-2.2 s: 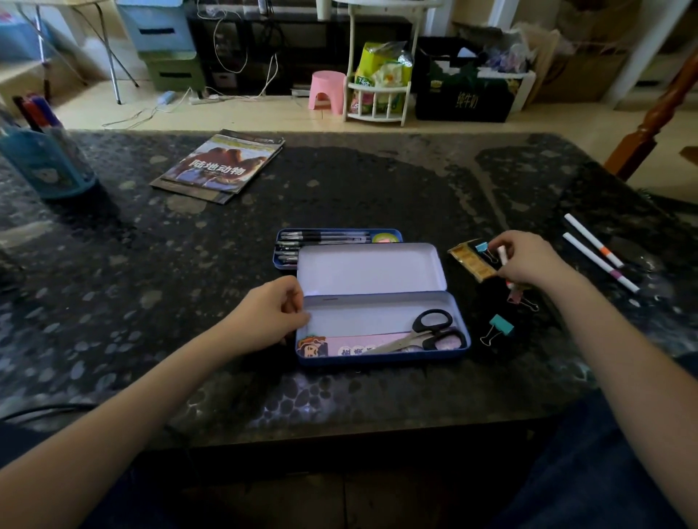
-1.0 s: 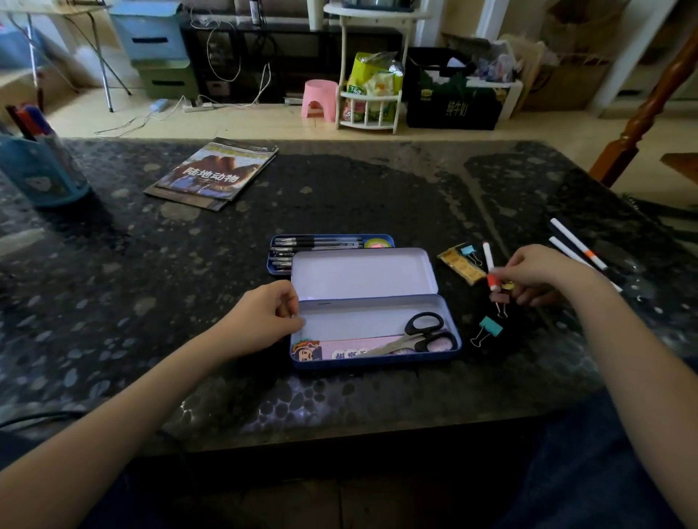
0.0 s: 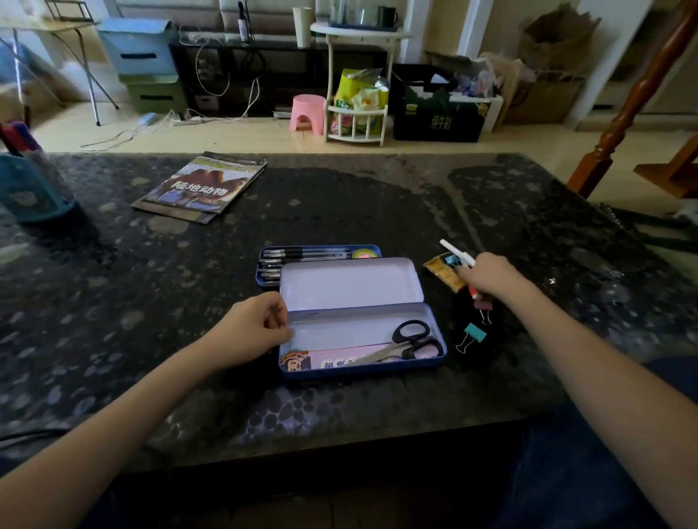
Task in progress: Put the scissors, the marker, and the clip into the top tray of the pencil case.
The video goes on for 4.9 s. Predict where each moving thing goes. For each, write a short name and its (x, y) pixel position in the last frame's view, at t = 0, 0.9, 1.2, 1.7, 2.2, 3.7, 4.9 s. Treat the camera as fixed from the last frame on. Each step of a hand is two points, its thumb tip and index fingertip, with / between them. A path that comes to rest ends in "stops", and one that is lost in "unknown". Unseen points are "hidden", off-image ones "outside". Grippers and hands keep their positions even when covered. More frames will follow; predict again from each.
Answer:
white marker with red cap: (472, 286) (271, 334) (249, 362) hidden hidden (327, 316) (324, 328)
white marker with purple band: (458, 254) (335, 290) (306, 338) (331, 330) (323, 319) hidden hidden
white marker with orange band: (455, 250) (244, 311) (252, 297) (276, 302) (285, 303) (287, 308) (287, 325)
left hand: (293, 328)/(286, 322) (246, 278)/(255, 287) (282, 276)/(286, 291) (296, 322)/(289, 321) (296, 317)/(282, 318) (303, 319)/(304, 313) (307, 327)/(305, 326)
right hand: (463, 266)/(475, 272) (317, 293)/(325, 292) (314, 335)/(291, 302) (365, 326)/(367, 322) (347, 313)/(358, 313) (351, 320)/(350, 309) (352, 325)/(355, 316)

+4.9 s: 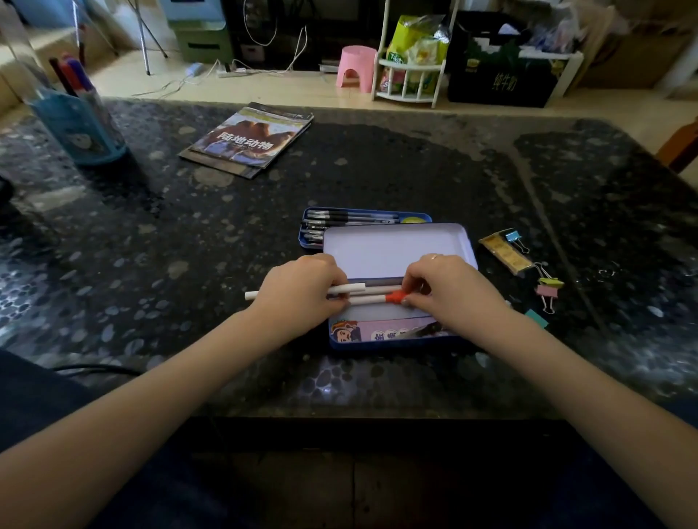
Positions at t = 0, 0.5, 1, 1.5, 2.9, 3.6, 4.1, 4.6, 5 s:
white marker with orange band: (330, 290) (333, 287) (334, 273) (347, 280) (386, 301) (387, 312) stops
small light blue binder clip: (514, 238) (514, 238) (514, 238) (514, 238) (514, 238) (518, 232) (521, 229) (439, 271) (357, 314)
left hand: (350, 294)/(348, 293) (350, 285)/(342, 290) (337, 233)/(365, 227) (355, 253)/(361, 224) (349, 298)/(358, 296) (346, 299)/(355, 292) (346, 300)/(356, 293) (374, 297)/(375, 281) (355, 314)/(363, 303)
right hand: (398, 297)/(401, 288) (393, 291)/(397, 285) (354, 285)/(353, 263) (375, 255)/(387, 243) (407, 300)/(415, 293) (515, 249)/(506, 227) (523, 232)/(534, 189) (368, 282)/(375, 256) (369, 295)/(369, 279)

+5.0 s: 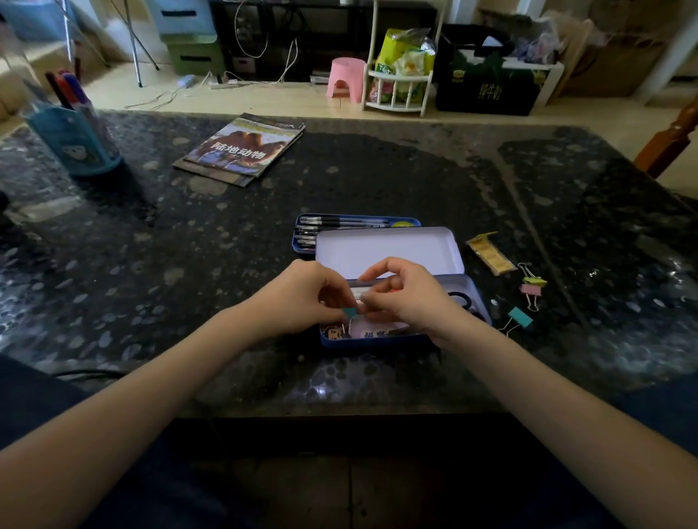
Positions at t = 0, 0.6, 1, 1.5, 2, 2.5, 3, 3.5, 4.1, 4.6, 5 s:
small light blue binder clip: (349, 314) (339, 317) (336, 315) stops
yellow binder clip: (533, 279) (533, 279) (533, 279) (521, 267) (371, 298) (334, 332) stops
left hand: (347, 314)/(355, 304) (339, 315)/(347, 307) (333, 315)/(344, 306) (334, 315)/(343, 303) (331, 295)/(339, 291) (329, 290)/(338, 287) (323, 293)/(336, 291) (334, 291)/(340, 290) stops
right hand: (361, 296)/(360, 281) (468, 237)/(467, 224) (522, 277)/(520, 247) (512, 274)/(511, 253) (366, 313)/(357, 288) (334, 316)/(330, 302) (327, 320)/(329, 306) (432, 263)/(434, 253) (525, 301)/(521, 286) (513, 297)/(514, 288) (509, 289)/(509, 275)

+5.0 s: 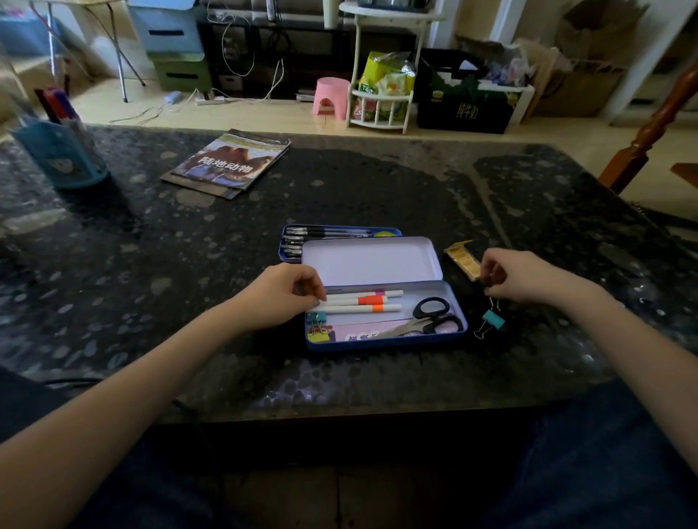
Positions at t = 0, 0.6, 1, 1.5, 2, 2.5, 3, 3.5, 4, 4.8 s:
pink binder clip: (492, 300) (432, 308) (390, 313) (335, 321) stops
teal binder clip: (492, 321) (492, 321) (492, 321) (492, 321) (487, 319) (483, 317) (479, 316) (469, 304) (422, 315) (336, 336)
left hand: (321, 299)/(328, 299) (326, 319)/(331, 308) (323, 300)/(330, 298) (322, 299)/(328, 298) (325, 301)/(331, 301) (325, 307)/(329, 306) (325, 305)/(330, 304) (325, 306)/(330, 306) (325, 314)/(324, 307) (324, 326)/(329, 316)
right hand: (484, 294)/(483, 280) (467, 293)/(478, 285) (361, 295)/(368, 288) (328, 317)/(338, 309) (370, 264)/(379, 270) (472, 322)/(478, 304) (477, 297)/(469, 296) (458, 320)/(457, 296) (348, 317)/(339, 292) (343, 326)/(332, 309)

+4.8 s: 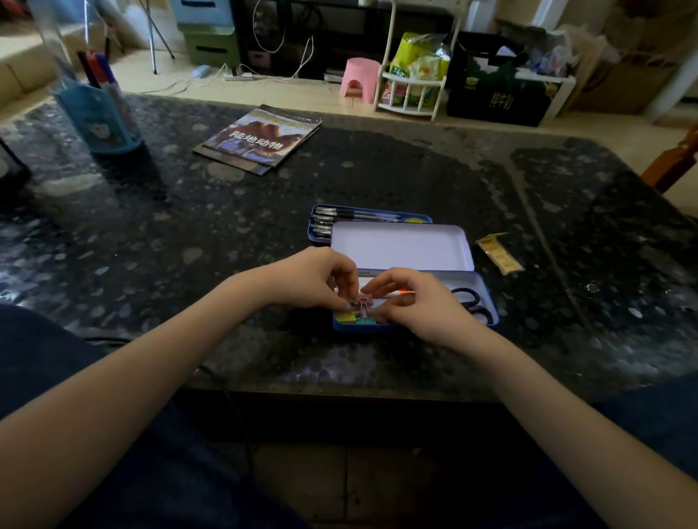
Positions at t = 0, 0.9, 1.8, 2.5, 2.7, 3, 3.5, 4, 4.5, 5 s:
small yellow packet: (499, 254) (499, 254) (494, 246) (402, 307) (398, 306) (398, 306) (405, 307) (406, 307) (398, 308) (401, 309)
left hand: (352, 307)/(359, 298) (346, 275)/(348, 271) (348, 270)/(336, 276) (349, 271)/(337, 275) (350, 272)/(338, 275) (376, 293)/(383, 298) (382, 321)/(385, 321) (395, 332)/(401, 318) (385, 298)/(387, 305) (343, 257)/(333, 258)
right hand: (372, 310)/(363, 291) (412, 283)/(402, 272) (489, 262)/(508, 252) (404, 316)/(390, 293) (404, 317)/(397, 298) (402, 311)/(401, 300) (421, 320)/(418, 300) (415, 320)/(424, 301) (415, 316)/(418, 309) (423, 208)/(427, 207)

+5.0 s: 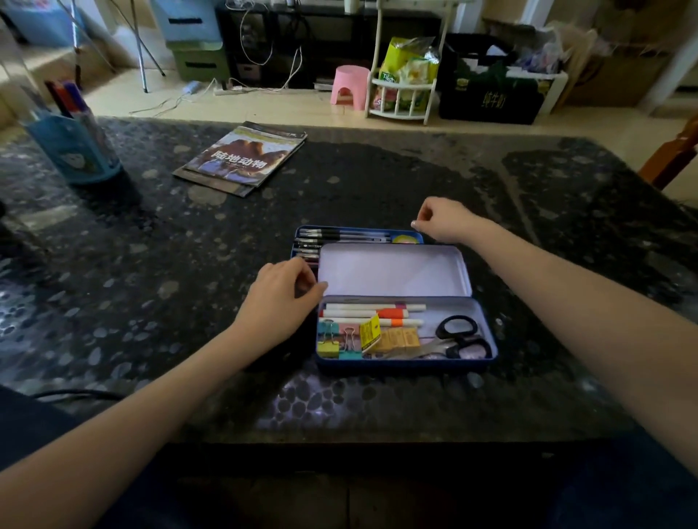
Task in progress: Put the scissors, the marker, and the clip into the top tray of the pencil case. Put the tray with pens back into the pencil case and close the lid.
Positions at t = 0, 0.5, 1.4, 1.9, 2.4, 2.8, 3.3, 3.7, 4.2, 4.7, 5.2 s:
blue tray with pens: (357, 237) (362, 229) (410, 244) (404, 314) (405, 327) (408, 329) (408, 329) (405, 330) stops
left hand: (326, 284)/(316, 285) (328, 284)/(325, 290) (351, 272)/(330, 250) (341, 355)/(340, 268) (341, 372)/(342, 285) (351, 363)/(343, 286) (346, 368)/(345, 288) (343, 335)/(342, 293) (333, 318)/(345, 291) (332, 320)/(342, 294) (329, 299)/(337, 290)
right hand: (412, 223)/(417, 222) (406, 207)/(406, 207) (469, 229)/(453, 233) (462, 278)/(456, 282) (457, 289)/(465, 292) (458, 293)/(463, 293) (457, 293)/(458, 291) (426, 302)/(424, 302) (433, 297)/(431, 297) (427, 306)/(427, 302) (426, 306)/(424, 302)

